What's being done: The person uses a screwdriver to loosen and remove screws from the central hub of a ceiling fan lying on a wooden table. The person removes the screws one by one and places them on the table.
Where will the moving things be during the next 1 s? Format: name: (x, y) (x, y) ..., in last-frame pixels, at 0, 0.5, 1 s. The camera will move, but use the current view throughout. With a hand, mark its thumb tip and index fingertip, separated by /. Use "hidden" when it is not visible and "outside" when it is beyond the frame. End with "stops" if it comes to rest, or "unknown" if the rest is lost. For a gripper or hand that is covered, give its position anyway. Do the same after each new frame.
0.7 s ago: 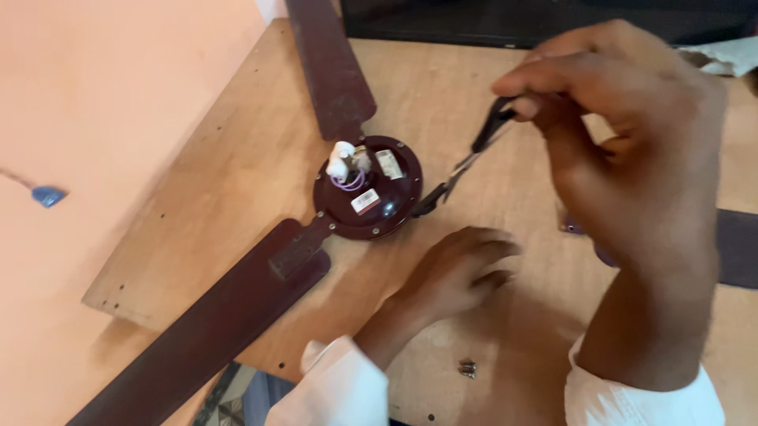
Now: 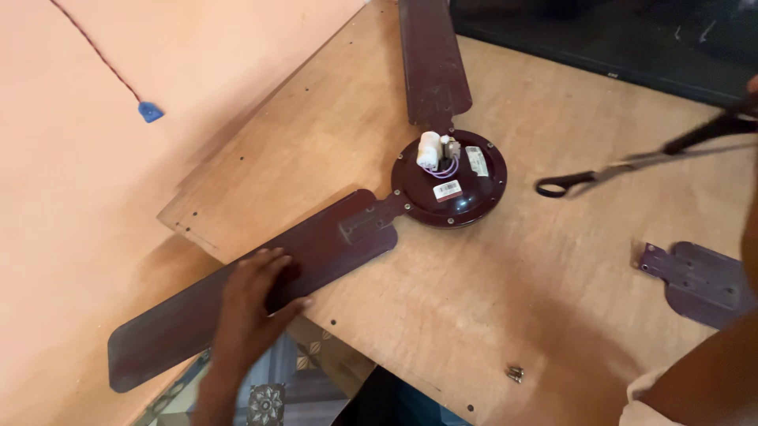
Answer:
maroon ceiling fan with two blades: (449, 180) (444, 164) (394, 210)
black-handled scissors: (640, 161) (630, 216) (541, 188)
left hand: (306, 300)/(284, 259) (257, 344)/(220, 281) outside/(156, 371)
right hand: (704, 134)/(698, 121) (657, 121)/(670, 97) (482, 153)/(488, 133)

